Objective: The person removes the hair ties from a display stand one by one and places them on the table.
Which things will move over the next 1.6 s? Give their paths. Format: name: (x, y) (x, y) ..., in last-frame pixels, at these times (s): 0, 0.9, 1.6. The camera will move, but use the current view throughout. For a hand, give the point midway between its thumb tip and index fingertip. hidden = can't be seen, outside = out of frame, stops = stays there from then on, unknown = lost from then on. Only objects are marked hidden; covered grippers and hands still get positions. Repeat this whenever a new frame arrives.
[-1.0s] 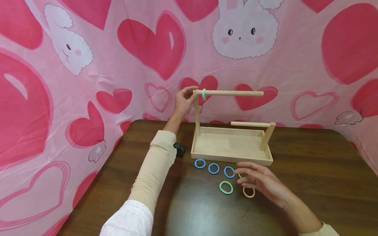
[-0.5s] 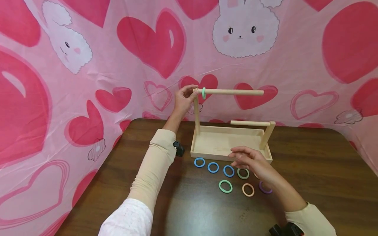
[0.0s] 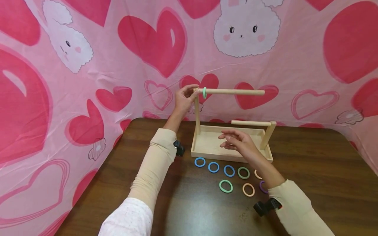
right hand: (223, 134) (208, 103) (202, 97)

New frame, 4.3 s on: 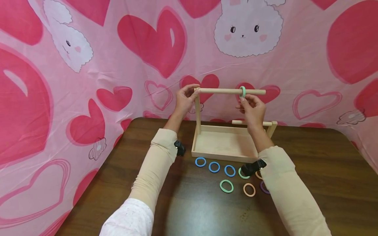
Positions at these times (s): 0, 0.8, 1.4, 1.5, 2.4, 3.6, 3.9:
light green hair tie: (243, 92) (258, 91) (269, 94) (270, 95) (257, 115) (210, 164) (205, 172)
right hand: (243, 96) (258, 94) (269, 97) (270, 98) (259, 120) (213, 168) (207, 178)

